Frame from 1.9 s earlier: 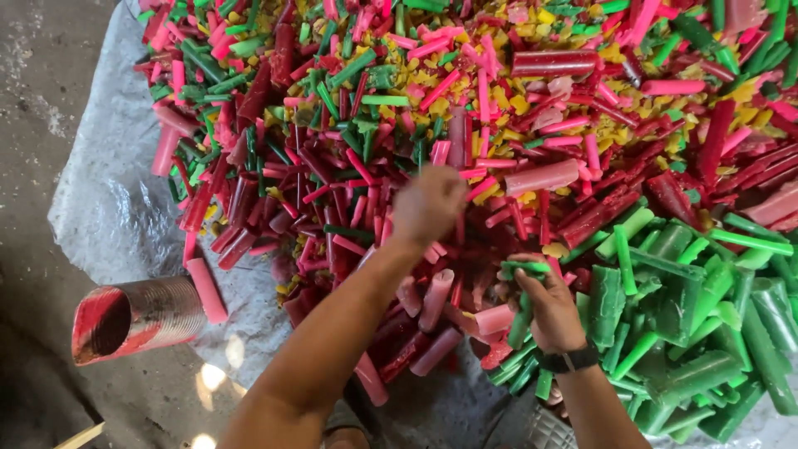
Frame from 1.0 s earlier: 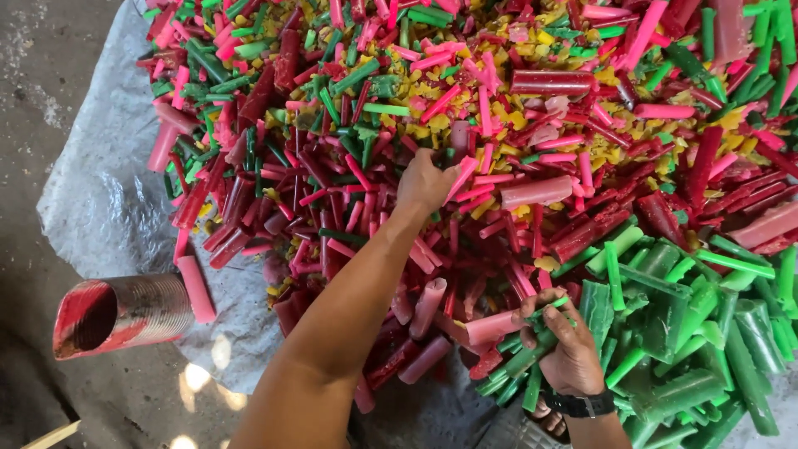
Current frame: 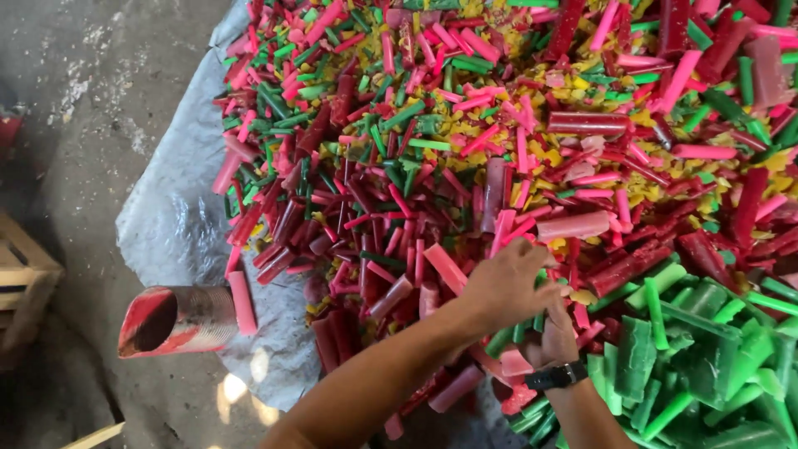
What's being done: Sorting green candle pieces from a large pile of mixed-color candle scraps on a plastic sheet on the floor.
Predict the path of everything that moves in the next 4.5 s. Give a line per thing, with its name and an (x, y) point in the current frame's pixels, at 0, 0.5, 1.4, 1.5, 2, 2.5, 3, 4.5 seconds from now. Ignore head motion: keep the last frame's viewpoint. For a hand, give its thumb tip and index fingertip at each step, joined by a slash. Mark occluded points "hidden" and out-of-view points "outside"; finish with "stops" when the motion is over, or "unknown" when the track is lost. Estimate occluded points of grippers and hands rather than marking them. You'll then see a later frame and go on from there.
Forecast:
bunch of green candle sticks: (521, 329) (547, 358) (565, 371) (576, 391) (667, 314) hidden hidden hidden
thick green candle piece: (403, 116) (412, 127) (428, 147) (463, 159) hidden hidden hidden hidden
thin light green candle stick: (429, 145) (429, 145) (429, 145) (429, 145) (429, 145) (429, 145) (429, 145) (379, 213)
left hand: (555, 281)/(540, 258) (405, 144)/(418, 111) (399, 134)/(387, 121) (425, 140)/(416, 124) (585, 263)/(591, 233) (349, 227)/(348, 220) (419, 195)/(418, 181) (378, 227)/(374, 210)
right hand: (560, 282)/(532, 285) (562, 335)/(546, 319) (583, 349)/(561, 333) (593, 363)/(584, 339) (647, 325)/(701, 299) (707, 340)/(692, 351) (638, 336)/(670, 310) unknown

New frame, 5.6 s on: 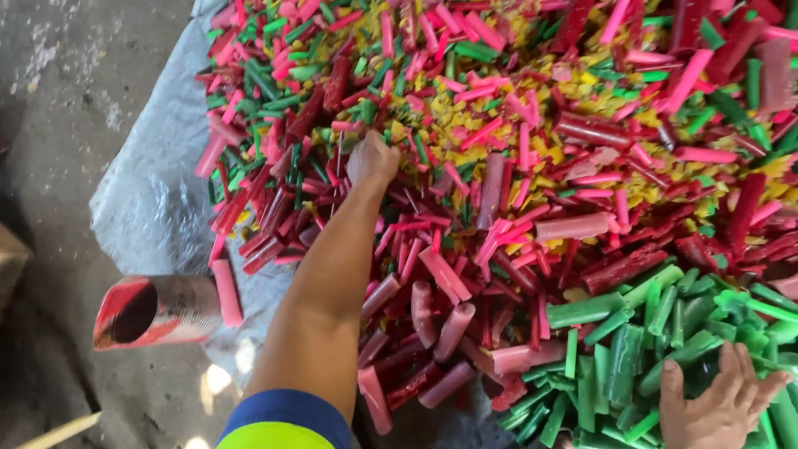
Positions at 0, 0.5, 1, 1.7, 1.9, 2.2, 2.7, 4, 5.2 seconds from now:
handful of short green candle pieces: hidden hidden (420, 142) (445, 186) (450, 162) (434, 141) (451, 140) hidden hidden
left hand: (389, 146)/(375, 134) (408, 155)/(427, 137) (428, 157)/(412, 138) (446, 196)/(420, 194) (443, 185)/(425, 186) (436, 158)/(425, 154) (454, 162)/(449, 151) (370, 161)/(369, 155) (485, 210)/(478, 196)
right hand: (672, 358)/(731, 348) (679, 359)/(736, 349) (674, 363)/(735, 351) (677, 362)/(737, 350) (679, 360)/(741, 347) (675, 366)/(734, 352) (680, 372)/(738, 358) (682, 367)/(736, 351) (710, 370)/(761, 354)

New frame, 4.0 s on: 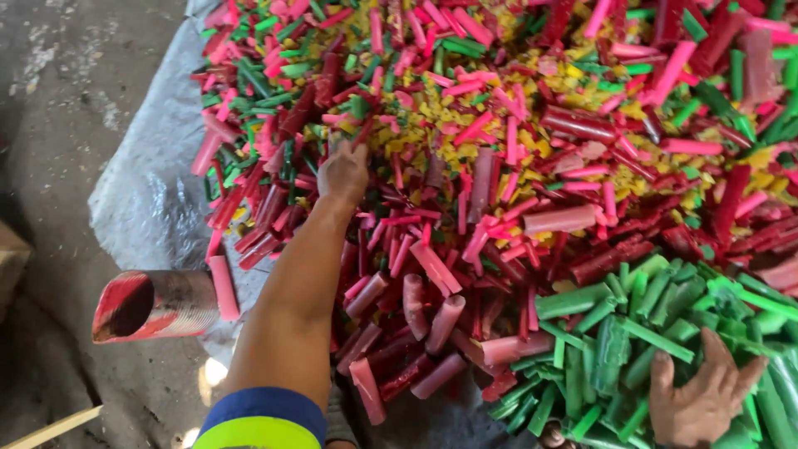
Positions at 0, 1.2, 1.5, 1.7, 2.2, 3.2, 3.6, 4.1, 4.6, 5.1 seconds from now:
handful of green candle chunks: hidden (460, 209) (584, 294) (584, 294) hidden hidden hidden hidden hidden hidden
bunch of dark green candle sticks: hidden hidden hidden hidden hidden (398, 158) (367, 212) (418, 227) (416, 241) (425, 241)
small clump of green candle pieces: hidden hidden hidden hidden hidden (299, 155) (342, 153) hidden hidden hidden
left hand: (361, 157)/(360, 151) (471, 202)/(464, 190) (545, 258)/(558, 222) (400, 176)/(408, 176) (315, 162)/(318, 151) (305, 170)/(300, 170) (339, 175)/(328, 165) (330, 126)/(328, 121) (324, 133)/(324, 126) (319, 148)/(323, 150)
right hand: (659, 352)/(708, 336) (684, 353)/(731, 337) (682, 336)/(731, 321) (686, 338)/(732, 320) (759, 328)/(793, 288) (404, 180)/(394, 161) (368, 204)/(376, 188) (416, 215)/(416, 204) (415, 232)/(415, 222) (425, 233)/(426, 224)

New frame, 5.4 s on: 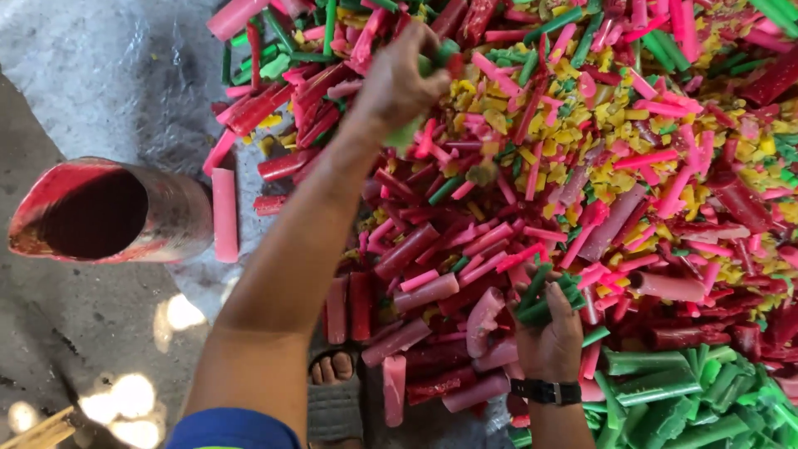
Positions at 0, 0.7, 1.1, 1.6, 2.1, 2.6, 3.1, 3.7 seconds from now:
bunch of dark green candle sticks: (546, 297) (547, 299) (564, 308) (618, 322) outside (714, 420) hidden hidden
handful of light and dark green candle pieces: (426, 77) (395, 169) (405, 143) (463, 193) (626, 373) (611, 411) stops
left hand: (451, 84)/(436, 71) (394, 163)/(397, 145) (436, 146)/(415, 106) (462, 189)/(462, 183) (604, 364)/(603, 349) (510, 284)/(494, 274) (510, 276)/(506, 258) (563, 98)/(552, 53)
right hand: (554, 290)/(551, 274) (551, 294)/(549, 278) (568, 301)/(567, 285) (628, 320)/(626, 310) outside outside/(749, 428) (683, 448)/(741, 432) (676, 447)/(737, 434)

